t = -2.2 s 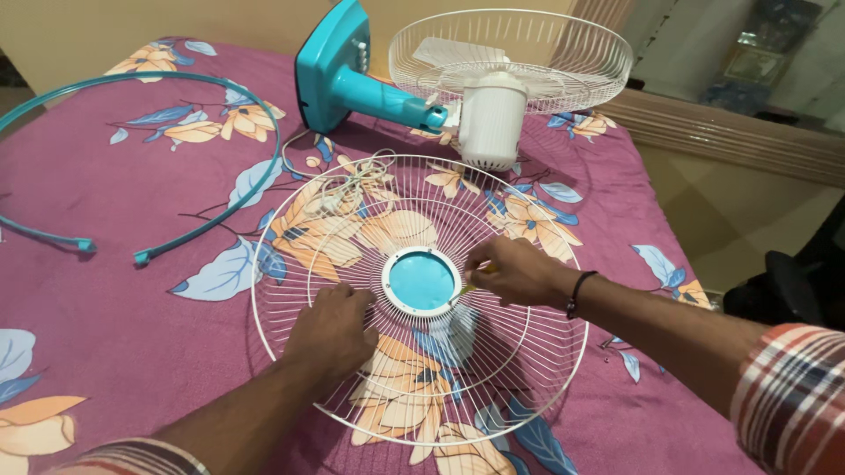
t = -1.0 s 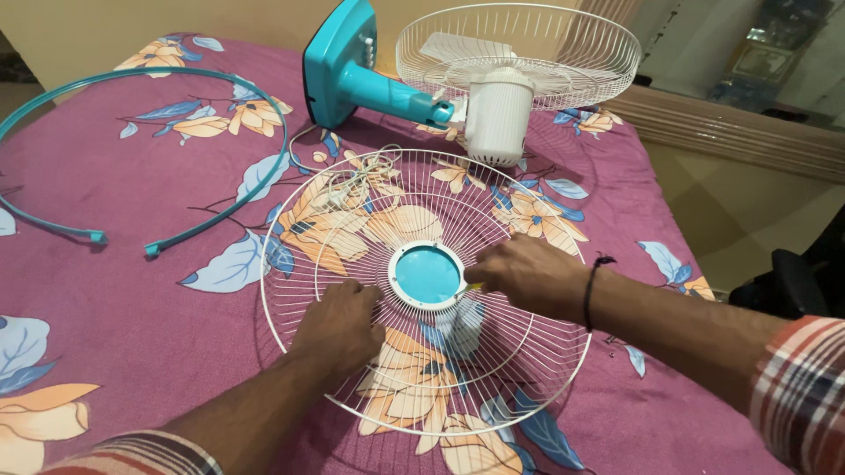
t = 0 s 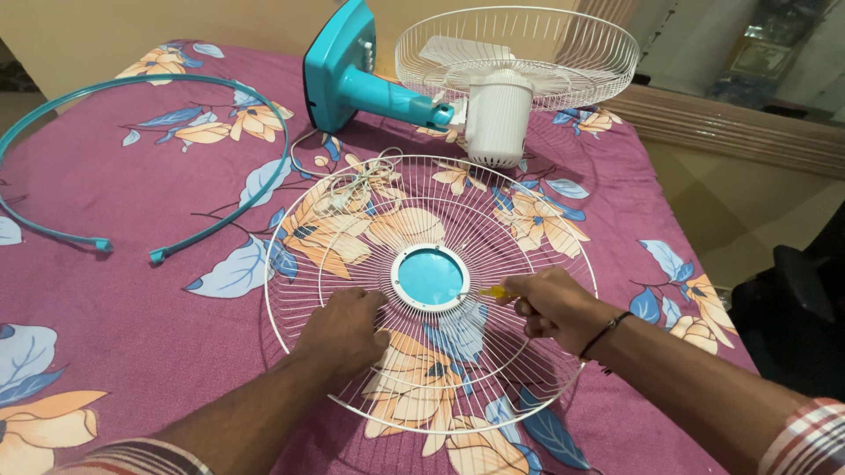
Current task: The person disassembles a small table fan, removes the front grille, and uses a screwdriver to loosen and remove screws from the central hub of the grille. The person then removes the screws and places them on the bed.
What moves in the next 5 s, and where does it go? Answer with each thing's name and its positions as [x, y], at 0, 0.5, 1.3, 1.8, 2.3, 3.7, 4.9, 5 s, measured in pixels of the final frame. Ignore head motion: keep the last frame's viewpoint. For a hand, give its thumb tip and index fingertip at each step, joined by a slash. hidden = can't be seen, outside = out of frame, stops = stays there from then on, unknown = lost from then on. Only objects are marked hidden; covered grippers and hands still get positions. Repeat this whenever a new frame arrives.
small yellow screwdriver: [496, 292] [497, 293] [477, 284] [474, 276] [498, 281] [469, 285] [479, 274] [476, 274]
right hand: [510, 281]/[502, 304] [508, 284]/[501, 306] [481, 275]/[491, 283] [476, 281]/[469, 279] [500, 298]/[483, 284] [471, 278]/[464, 282] [486, 266]/[477, 270] [484, 264]/[472, 269]

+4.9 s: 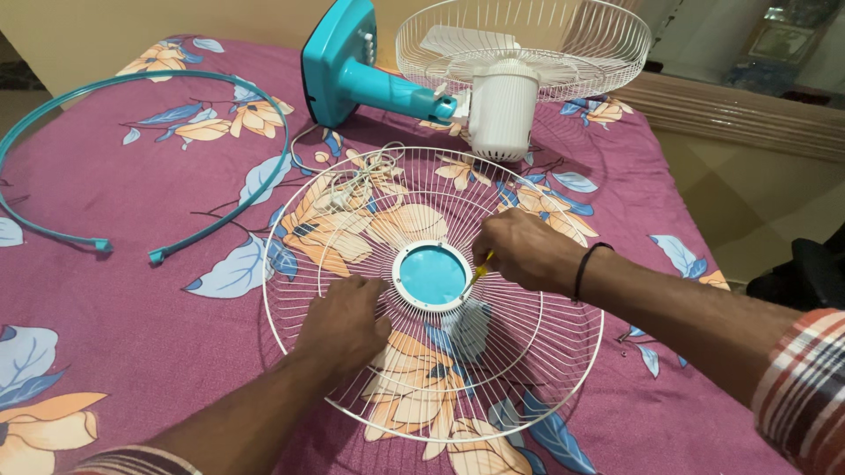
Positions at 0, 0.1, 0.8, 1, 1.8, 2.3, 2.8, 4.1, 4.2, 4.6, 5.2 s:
small yellow screwdriver: [482, 269] [479, 269] [487, 270] [486, 270] [486, 274] [472, 279] [511, 254] [504, 289] [506, 289] [489, 283] [495, 260]
left hand: [385, 322]/[376, 287] [386, 322]/[375, 288] [382, 325]/[374, 290] [383, 324]/[376, 293] [384, 323]/[375, 292] [384, 324]/[373, 292] [385, 324]/[375, 291] [386, 327]/[379, 294] [385, 327]/[378, 295] [386, 326]/[377, 294] [409, 318]/[407, 279]
right hand: [489, 261]/[480, 264] [487, 259]/[475, 264] [489, 280]/[471, 248] [487, 266]/[496, 251] [494, 264]/[494, 265] [478, 266]/[463, 278] [523, 257]/[515, 250] [517, 284]/[514, 296] [518, 283]/[515, 295] [502, 275]/[499, 277] [508, 260]/[490, 249]

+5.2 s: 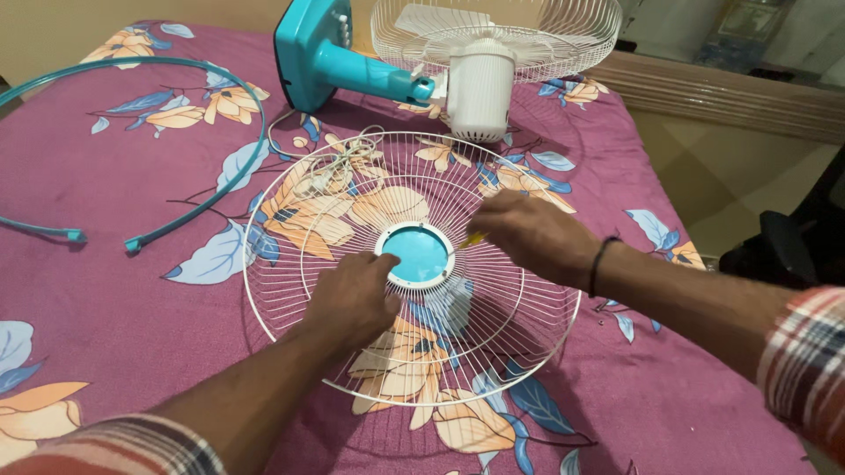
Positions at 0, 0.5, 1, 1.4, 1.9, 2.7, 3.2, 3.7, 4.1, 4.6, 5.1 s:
small yellow screwdriver: [475, 239] [509, 253] [470, 272] [473, 275] stops
tiny metal screw: [445, 273] [445, 273] [447, 279] [439, 275] [447, 272] [599, 197] [738, 167] [754, 229] [760, 243] [764, 296] [727, 327]
left hand: [394, 301]/[391, 263] [428, 291]/[421, 234] [382, 299]/[376, 253] [378, 299]/[366, 254] [376, 297]/[366, 255] [546, 203]/[544, 212] [636, 182]/[626, 205] [677, 240]/[655, 251] [681, 258]/[653, 267] [626, 245]/[611, 222] [538, 276]/[519, 248]
right hand: [489, 240]/[471, 230] [514, 259]/[520, 253] [466, 278]/[460, 264] [449, 277]/[450, 275] [461, 274]/[457, 269] [575, 216]/[581, 199] [666, 220]/[662, 212] [692, 258]/[676, 254] [692, 276]/[681, 275] [683, 304]/[684, 308] [661, 329]/[663, 331]

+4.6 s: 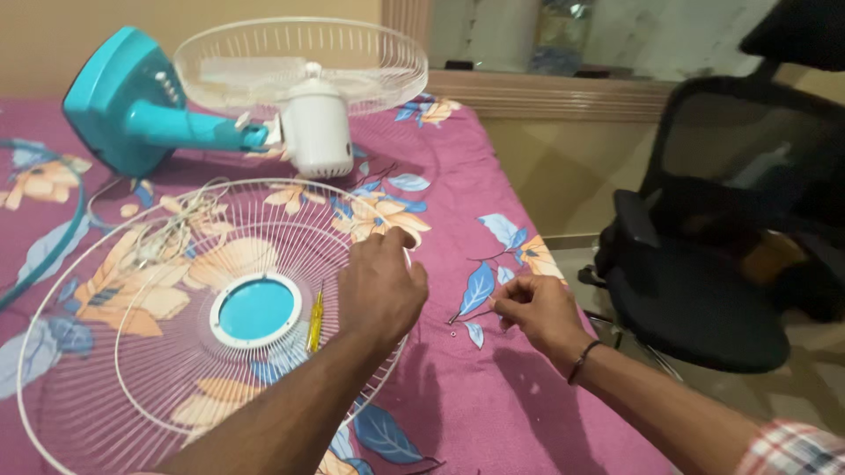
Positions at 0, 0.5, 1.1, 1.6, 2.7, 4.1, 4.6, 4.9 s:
small yellow screwdriver: [316, 321] [316, 321] hidden hidden [323, 315] [240, 304] [237, 320] [237, 320]
tiny metal screw: [491, 302] [488, 327] hidden hidden hidden hidden hidden hidden
left hand: [416, 266]/[405, 246] [349, 312]/[330, 287] [371, 315]/[348, 289] [362, 330]/[349, 313] [157, 359]/[155, 332] [187, 361]/[181, 327] [175, 383]/[186, 342] [174, 386]/[190, 343]
right hand: [494, 305]/[497, 309] [494, 329]/[498, 329] [519, 325]/[515, 319] [449, 283]/[442, 282] [313, 338]/[332, 328] [243, 292]/[244, 312] [240, 314]/[251, 323] [238, 313]/[250, 328]

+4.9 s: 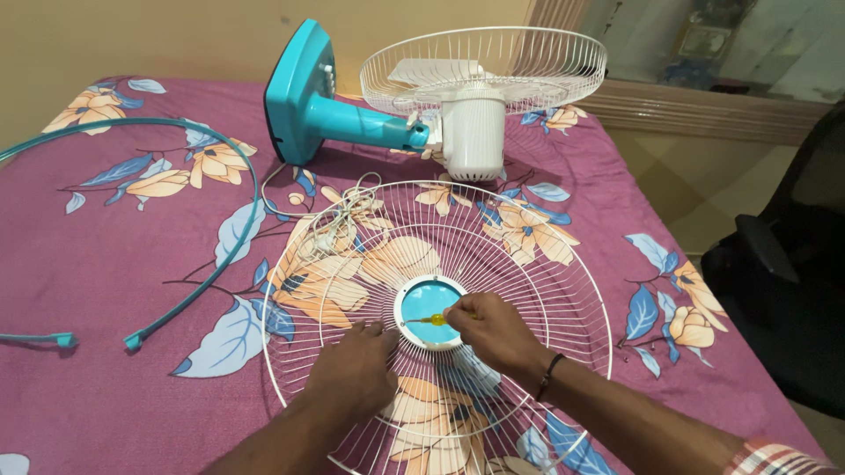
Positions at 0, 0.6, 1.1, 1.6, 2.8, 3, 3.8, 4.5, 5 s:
small yellow screwdriver: [437, 319] [439, 324] [432, 311] [422, 301] [436, 313] [438, 317] [434, 310] [420, 303] [435, 310]
right hand: [447, 314]/[449, 329] [449, 316]/[451, 338] [439, 305]/[445, 313] [429, 299]/[431, 295] [448, 309]/[447, 320] [448, 312]/[448, 323] [441, 305]/[446, 307] [432, 299]/[425, 298] [445, 309]/[441, 306]

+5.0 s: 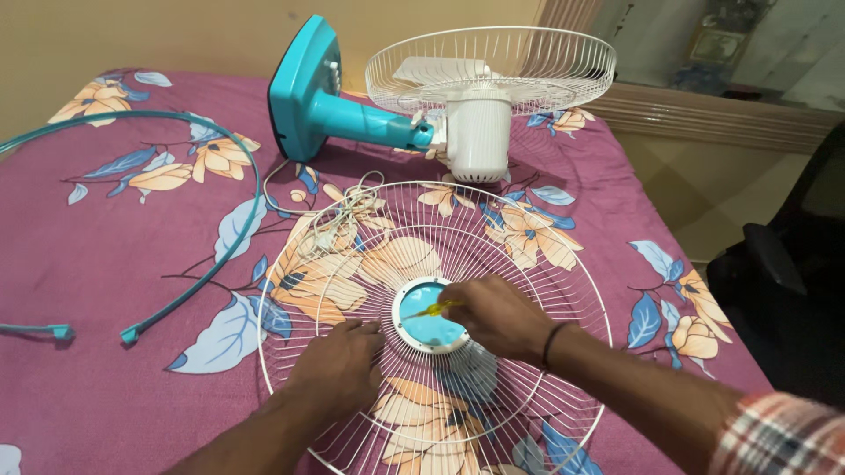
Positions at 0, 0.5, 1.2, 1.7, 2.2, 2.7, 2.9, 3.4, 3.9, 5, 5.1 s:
small yellow screwdriver: [434, 310] [442, 325] [433, 317] [417, 307] [443, 306] [441, 327] [440, 324] [423, 307] [447, 313] [427, 311] [428, 310]
right hand: [445, 309]/[441, 306] [452, 317]/[446, 341] [438, 308]/[447, 321] [431, 304]/[421, 301] [451, 304]/[446, 320] [450, 321]/[450, 345] [448, 320]/[456, 339] [431, 307]/[430, 304] [449, 306]/[451, 323] [439, 311]/[436, 309] [438, 312]/[435, 311]

